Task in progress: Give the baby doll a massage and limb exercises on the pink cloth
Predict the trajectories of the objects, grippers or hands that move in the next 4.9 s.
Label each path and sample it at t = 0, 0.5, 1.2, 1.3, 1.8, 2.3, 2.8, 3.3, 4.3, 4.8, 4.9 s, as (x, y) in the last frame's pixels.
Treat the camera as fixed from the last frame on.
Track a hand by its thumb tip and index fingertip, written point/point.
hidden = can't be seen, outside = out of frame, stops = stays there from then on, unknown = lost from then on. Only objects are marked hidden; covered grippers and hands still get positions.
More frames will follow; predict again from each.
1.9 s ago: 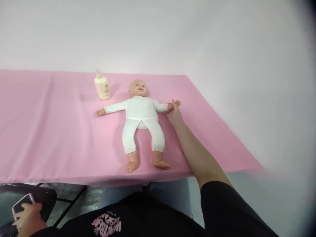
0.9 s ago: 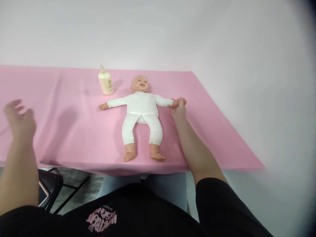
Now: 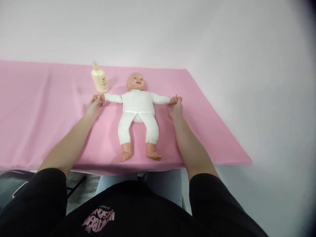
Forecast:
left hand: (103, 94)/(98, 99) (98, 90)/(100, 97) (92, 92)/(99, 96) (92, 90)/(100, 95) (104, 102)/(103, 98) (101, 92)/(101, 96) (109, 98)/(104, 97) (121, 108)/(119, 102) (124, 113)/(123, 107) (121, 114)/(124, 106) (124, 116)/(124, 106)
right hand: (178, 93)/(174, 95) (178, 94)/(176, 96) (168, 99)/(174, 98) (168, 98)/(174, 97) (167, 99)/(177, 95) (176, 97)/(177, 95) (169, 99)/(179, 89) (119, 110)/(113, 103) (119, 112)/(118, 111) stops

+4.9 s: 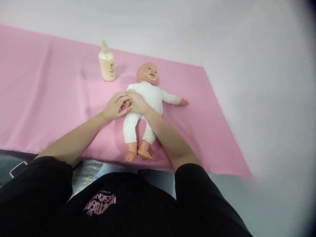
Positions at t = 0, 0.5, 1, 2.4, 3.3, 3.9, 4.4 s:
left hand: (129, 110)/(130, 99) (130, 111)/(133, 99) (128, 105)/(130, 96) (123, 99)/(129, 93) (123, 102)/(124, 87) (124, 106)/(123, 87) (127, 100)/(125, 91)
right hand: (123, 106)/(124, 103) (122, 109)/(119, 110) (122, 105)/(116, 102) (121, 102)/(118, 103) (122, 98)/(116, 98) (121, 96)/(117, 96) (122, 95)/(118, 95)

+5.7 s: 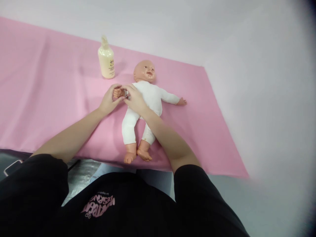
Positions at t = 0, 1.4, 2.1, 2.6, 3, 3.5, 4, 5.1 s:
right hand: (124, 98)/(117, 90) (125, 94)/(122, 94) stops

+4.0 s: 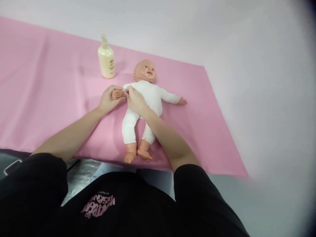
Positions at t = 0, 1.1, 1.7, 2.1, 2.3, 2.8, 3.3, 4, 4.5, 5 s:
left hand: (124, 99)/(121, 91) (126, 99)/(122, 91) (127, 99)/(121, 91) (127, 98)/(121, 90) (127, 98)/(120, 90) (126, 98)/(119, 90) (123, 96)/(118, 88) (122, 94)/(119, 92) (124, 94)/(119, 94) (119, 93)/(119, 93)
right hand: (126, 94)/(124, 94) (127, 94)/(124, 94) (127, 94)/(123, 94) (126, 94)/(123, 95) (126, 94)/(124, 95) (126, 93)/(124, 94) (124, 97)/(119, 88) (123, 99)/(118, 90) stops

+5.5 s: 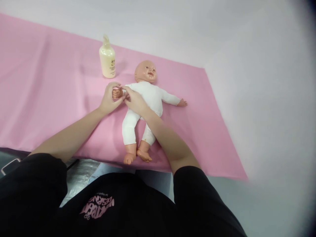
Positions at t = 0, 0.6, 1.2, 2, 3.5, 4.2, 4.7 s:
left hand: (127, 98)/(119, 89) (125, 98)/(118, 88) (123, 100)/(121, 91) (124, 99)/(119, 90) (118, 87)/(117, 89) (116, 87)/(117, 88) (124, 93)/(117, 89)

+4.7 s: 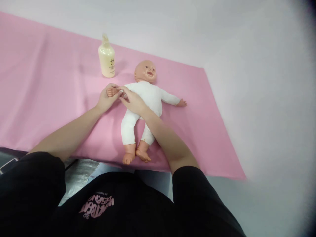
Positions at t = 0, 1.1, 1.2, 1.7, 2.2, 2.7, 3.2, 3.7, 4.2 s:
right hand: (121, 98)/(115, 89) (121, 99)/(110, 92) (122, 100)/(110, 92) (122, 100)/(111, 91) (122, 100)/(111, 93) (122, 100)/(111, 94) stops

